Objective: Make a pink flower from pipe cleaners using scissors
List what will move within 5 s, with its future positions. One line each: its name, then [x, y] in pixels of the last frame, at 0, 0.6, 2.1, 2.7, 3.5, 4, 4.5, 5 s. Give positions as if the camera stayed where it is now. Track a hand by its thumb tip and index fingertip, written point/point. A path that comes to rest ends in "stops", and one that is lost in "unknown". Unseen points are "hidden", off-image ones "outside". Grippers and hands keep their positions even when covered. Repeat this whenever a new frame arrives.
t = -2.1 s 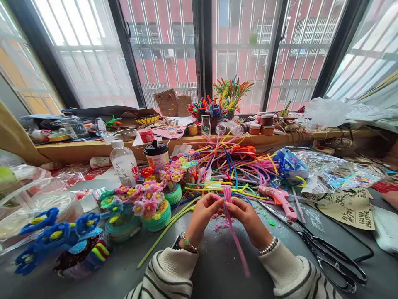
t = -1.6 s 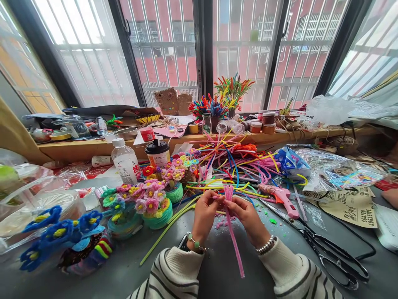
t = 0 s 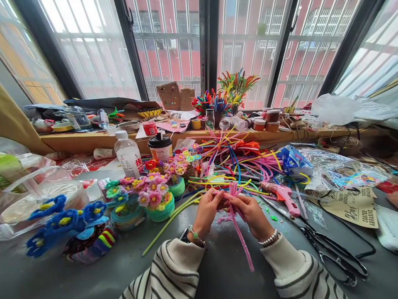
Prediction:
left hand: [226, 191]/[223, 198] [229, 195]/[229, 195] [226, 192]/[226, 195] [224, 191]/[224, 197] [235, 203]/[233, 198] [236, 206]/[235, 209] [233, 199]/[229, 203] [233, 200]/[230, 201]
right hand: [229, 196]/[222, 197] [234, 197]/[231, 203] [233, 194]/[228, 197] [232, 204]/[227, 206] [236, 198]/[230, 191] [238, 194]/[232, 188] [240, 193]/[238, 195] [238, 201]/[232, 204]

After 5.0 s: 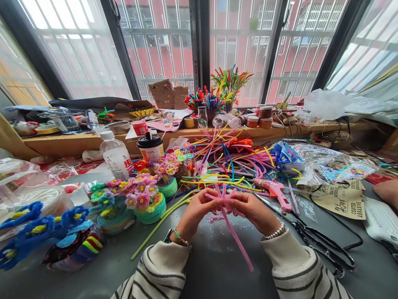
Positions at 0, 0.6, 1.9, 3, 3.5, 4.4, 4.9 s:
left hand: [223, 200]/[221, 200] [220, 196]/[221, 198] [224, 199]/[225, 203] [219, 196]/[217, 198] [221, 197]/[219, 199] [214, 191]/[216, 193] [219, 197]/[218, 195]
right hand: [229, 200]/[223, 203] [226, 197]/[226, 199] [231, 191]/[232, 191] [218, 208]/[216, 208] [225, 200]/[222, 201] [223, 200]/[221, 200] [222, 201]/[221, 205]

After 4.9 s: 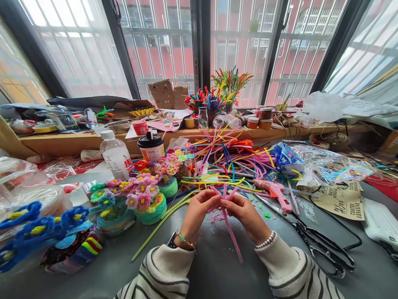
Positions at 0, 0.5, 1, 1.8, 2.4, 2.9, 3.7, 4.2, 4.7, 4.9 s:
pink pipe cleaner bundle: [224, 205] [225, 203] [214, 193] [215, 194] [221, 200] [226, 205] [225, 196] [224, 197] stops
left hand: [221, 197]/[219, 195] [226, 201]/[226, 200] [211, 190]/[210, 191] [215, 191]/[215, 193] [220, 196]/[219, 197] [222, 198]/[225, 199] [219, 193]/[220, 189] [218, 193]/[217, 190] [219, 193]/[220, 192] [219, 193]/[220, 193]
right hand: [223, 201]/[222, 205] [227, 197]/[225, 202] [220, 207]/[222, 201] [222, 203]/[221, 208] [231, 203]/[233, 213] [233, 196]/[231, 197] [231, 195]/[229, 192] stops

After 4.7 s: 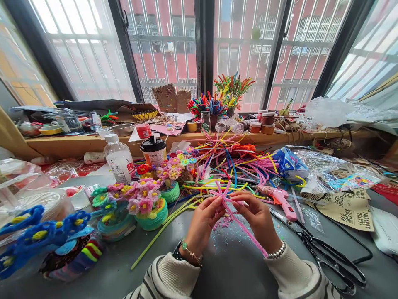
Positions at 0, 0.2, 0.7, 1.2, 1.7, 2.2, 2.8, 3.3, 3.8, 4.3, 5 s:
right hand: [235, 205]/[233, 203] [235, 205]/[232, 202] [234, 203]/[235, 204] [235, 200]/[236, 200] [235, 201]/[236, 194] [234, 202]/[230, 197] [234, 205]/[229, 200] [233, 209]/[225, 205] [233, 209]/[226, 205] [232, 203]/[231, 208] [234, 207]/[226, 204]

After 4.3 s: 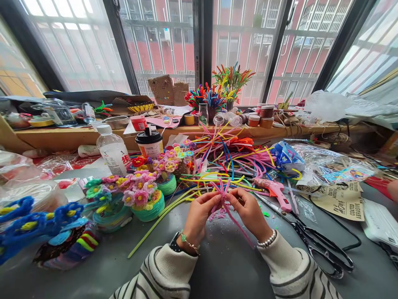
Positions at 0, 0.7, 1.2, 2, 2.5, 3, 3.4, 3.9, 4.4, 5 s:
right hand: [227, 195]/[226, 200] [230, 199]/[222, 196] [228, 200]/[226, 202] [233, 198]/[228, 191] [231, 200]/[225, 197] [229, 201]/[227, 203] [228, 200]/[228, 207] [226, 198]/[230, 202] [229, 196]/[224, 195] [226, 198]/[222, 200]

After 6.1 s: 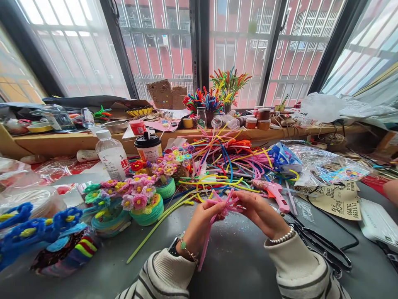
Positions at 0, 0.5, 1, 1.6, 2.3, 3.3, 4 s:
pink pipe cleaner bundle: [223, 207] [227, 208] [229, 222] [229, 215] [224, 209] [224, 201] [226, 203]
left hand: [226, 202]/[230, 208] [232, 206]/[235, 211] [239, 220]/[239, 234] [233, 212]/[234, 218] [224, 203]/[224, 202] [225, 206]/[223, 210] [221, 202]/[225, 205]
right hand: [237, 194]/[230, 195] [235, 197]/[233, 198] [232, 203]/[232, 206] [235, 195]/[234, 204] [236, 195]/[234, 196] [226, 200]/[228, 202] [225, 199]/[227, 201]

